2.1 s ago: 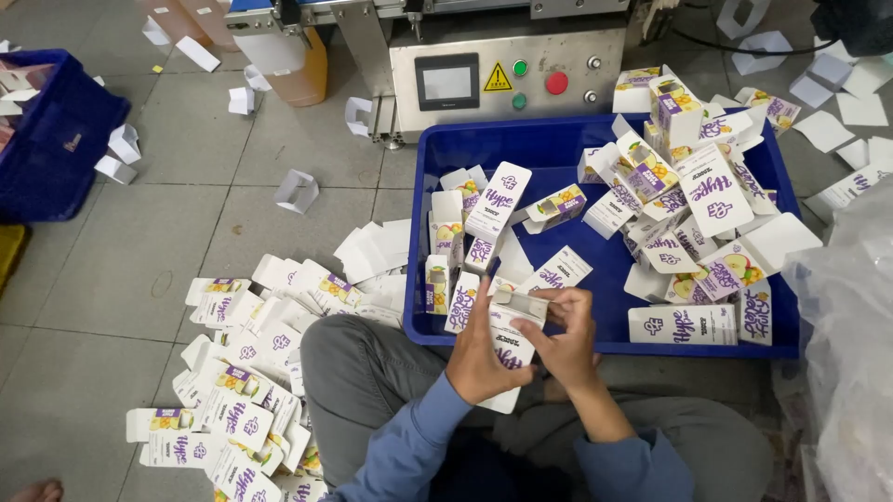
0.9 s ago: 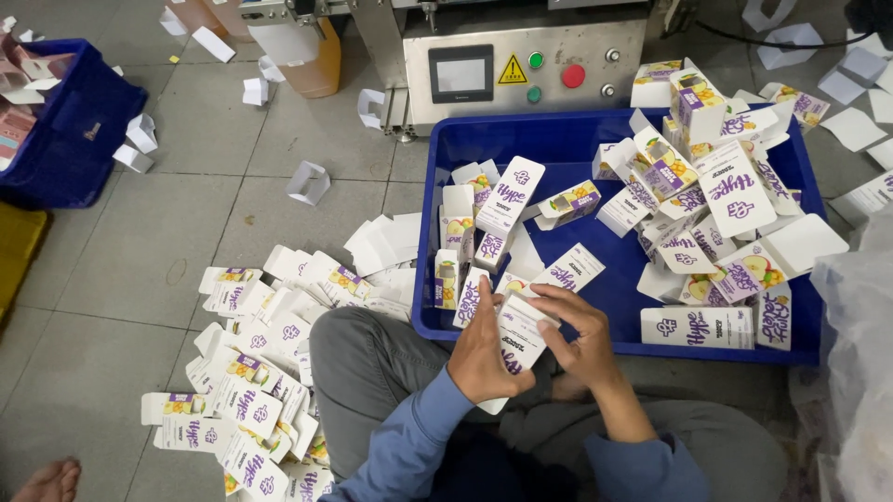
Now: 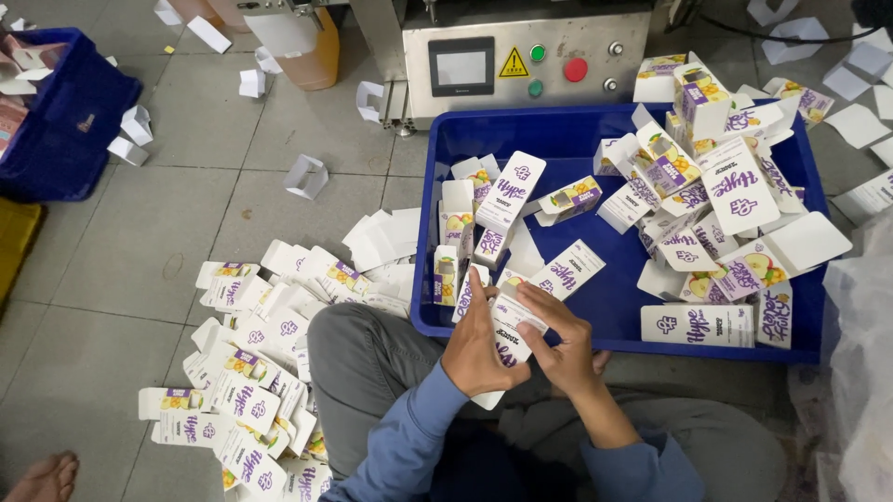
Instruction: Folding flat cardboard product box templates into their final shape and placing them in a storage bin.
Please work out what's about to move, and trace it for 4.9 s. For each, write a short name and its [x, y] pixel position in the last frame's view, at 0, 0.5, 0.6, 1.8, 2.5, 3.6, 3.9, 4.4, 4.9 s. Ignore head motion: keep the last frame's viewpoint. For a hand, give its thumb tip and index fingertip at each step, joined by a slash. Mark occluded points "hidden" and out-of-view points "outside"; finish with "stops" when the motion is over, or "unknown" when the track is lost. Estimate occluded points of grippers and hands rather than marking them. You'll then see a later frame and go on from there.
white and purple Hype carton: [512, 335] [526, 321] [544, 282] [502, 281] stops
white and purple Hype carton: hidden hidden hidden [288, 257] [301, 199] [504, 296] [513, 315] [509, 339] [497, 332]
left hand: [522, 363]/[467, 270] [510, 335]/[455, 258] [480, 306]/[435, 252] [306, 260]/[302, 247] [272, 184]/[266, 168] [499, 299]/[460, 251] [506, 310]/[487, 257] [500, 312]/[500, 290] [512, 330]/[466, 257]
right hand: [519, 322]/[517, 294] [559, 289]/[562, 263] [586, 273]/[588, 255] [534, 284]/[554, 253] [523, 285]/[534, 254] [503, 321]/[522, 268] [538, 297]/[535, 260] [528, 313]/[526, 304] [522, 307]/[536, 285]

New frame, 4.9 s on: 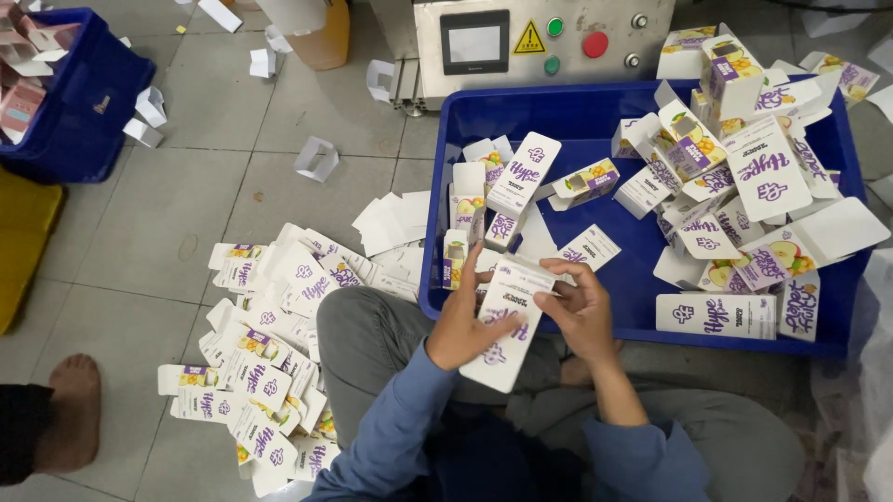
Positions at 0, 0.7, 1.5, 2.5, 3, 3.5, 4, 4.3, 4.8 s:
white and purple Hype carton: [508, 321] [518, 319] [523, 321] [521, 320] [505, 221] [531, 242] stops
white and purple Hype carton: hidden hidden hidden [300, 277] [300, 277] [300, 277] [286, 262] [298, 267] [334, 217]
left hand: [523, 320]/[477, 244] [529, 349]/[497, 258] [527, 354]/[500, 261] [521, 329]/[478, 262] [484, 244]/[495, 208] [492, 262]/[489, 211] [325, 277]/[269, 281] [324, 277]/[276, 267] [328, 206]/[317, 202]
right hand: [534, 295]/[550, 273] [546, 284]/[541, 272] [526, 304]/[528, 271] [541, 290]/[555, 250] [543, 300]/[558, 275] [541, 293]/[557, 274] [538, 291]/[554, 270] [530, 290]/[546, 271] [511, 282]/[524, 251]

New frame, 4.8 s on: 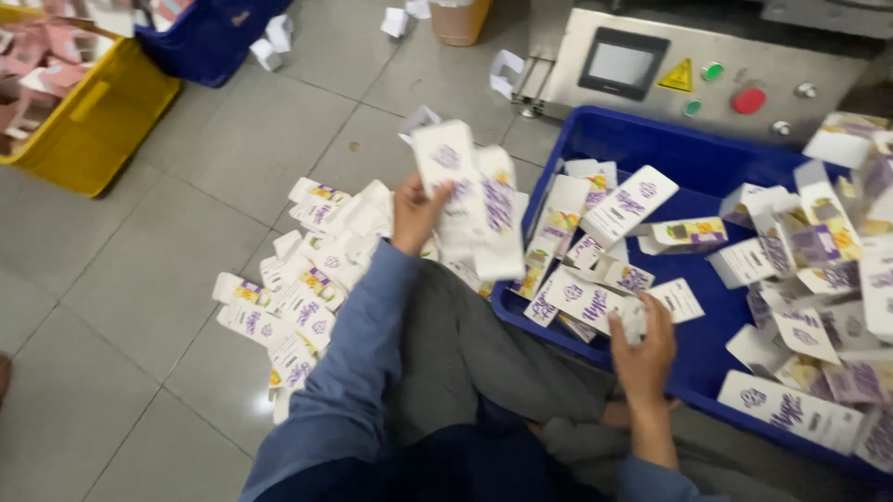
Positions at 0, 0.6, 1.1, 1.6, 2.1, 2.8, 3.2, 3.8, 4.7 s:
white and purple Hype carton: [467, 195] [614, 294] [585, 304] [627, 323] [605, 354] [612, 359] [618, 362] [616, 364] [606, 364]
left hand: [456, 182]/[445, 174] [601, 357]/[597, 273] [593, 340]/[582, 282] [601, 322]/[576, 263] [609, 345]/[609, 307] [632, 399]/[601, 292] [609, 399]/[609, 301] stops
right hand: [610, 316]/[637, 291] [622, 325]/[635, 296] [644, 346]/[637, 326] [597, 342]/[682, 306] [618, 347]/[631, 316] [638, 342]/[648, 331] [663, 338]/[657, 331] [652, 345]/[651, 338] [613, 351]/[622, 323]

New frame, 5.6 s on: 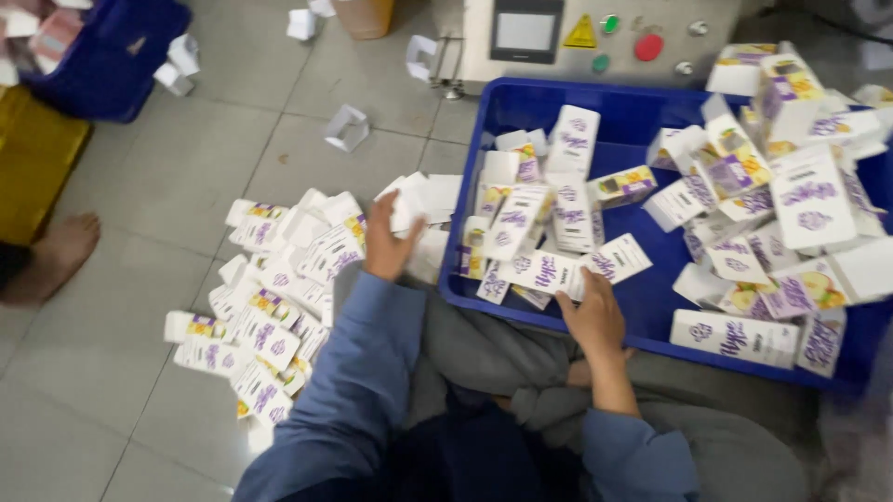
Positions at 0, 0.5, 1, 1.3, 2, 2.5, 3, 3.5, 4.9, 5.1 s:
white and purple Hype carton: hidden [303, 232] [302, 212] [285, 200] [549, 317] [587, 285] [601, 271] [553, 283] [534, 349] [532, 339]
left hand: [424, 218]/[398, 190] [349, 265]/[319, 238] [309, 225]/[300, 214] [282, 206]/[277, 195] [507, 276]/[507, 278] [502, 285]/[518, 306] [545, 334]/[542, 304] [515, 300]/[505, 284] [537, 301]/[539, 294] [546, 317]/[518, 262]
right hand: [557, 296]/[584, 271] [561, 291]/[577, 268] [560, 291]/[577, 268] [560, 291]/[577, 269] [512, 350]/[568, 252] [558, 313]/[590, 278] [614, 290]/[609, 266] [607, 311]/[674, 245] [570, 300]/[601, 262] [572, 291]/[576, 286]

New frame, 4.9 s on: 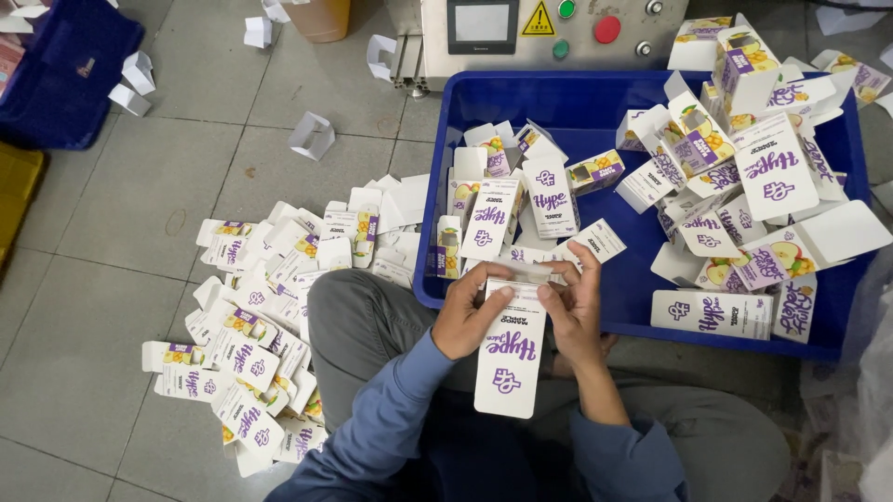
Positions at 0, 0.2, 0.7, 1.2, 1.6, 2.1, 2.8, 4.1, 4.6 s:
white and purple Hype carton: [512, 339] [510, 329] [521, 315] [516, 315] [511, 327] [517, 338] [519, 346] [448, 136] [448, 136]
left hand: [509, 292]/[511, 284] [520, 307]/[487, 254] [536, 341]/[482, 255] [533, 342]/[477, 252] [533, 350]/[471, 252] [534, 361]/[489, 255] [532, 370]/[496, 258] [415, 154]/[385, 129] [342, 247]/[321, 235]
right hand: [544, 286]/[572, 246] [545, 278]/[549, 272] [543, 279]/[542, 262] [546, 284]/[531, 270] [525, 296]/[522, 272] [525, 306]/[521, 280] [526, 311]/[518, 288] [512, 284]/[535, 251] [513, 282]/[533, 252]

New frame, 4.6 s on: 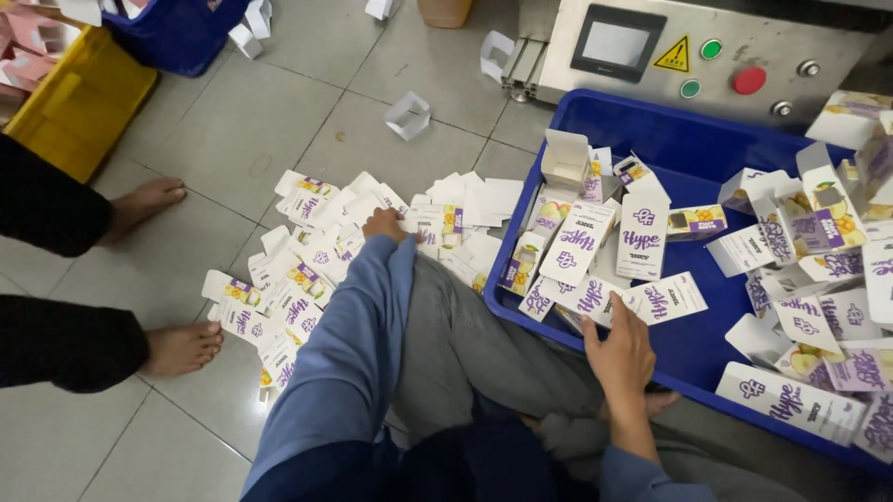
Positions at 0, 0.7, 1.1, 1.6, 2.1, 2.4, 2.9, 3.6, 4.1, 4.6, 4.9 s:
white and purple Hype carton: [386, 209] [466, 196] [561, 352] [596, 314] [574, 338] [597, 313] [590, 378] [595, 357] stops
left hand: [416, 238]/[399, 221] [432, 164]/[414, 137] [567, 296]/[557, 255] [590, 324]/[576, 302] [590, 355]/[584, 307] [609, 370]/[573, 261] [601, 356]/[595, 329] [603, 393]/[580, 284] [600, 395]/[582, 291] [600, 389]/[561, 284] [600, 387]/[558, 280]
right hand: [586, 320]/[614, 296] [582, 313]/[615, 280] [578, 397]/[560, 305] [558, 337]/[608, 313] [606, 330]/[607, 306] [589, 340]/[625, 310] [633, 349]/[624, 353] [637, 334]/[633, 333] [628, 339]/[629, 325] [615, 341]/[618, 316] [606, 343]/[625, 327]

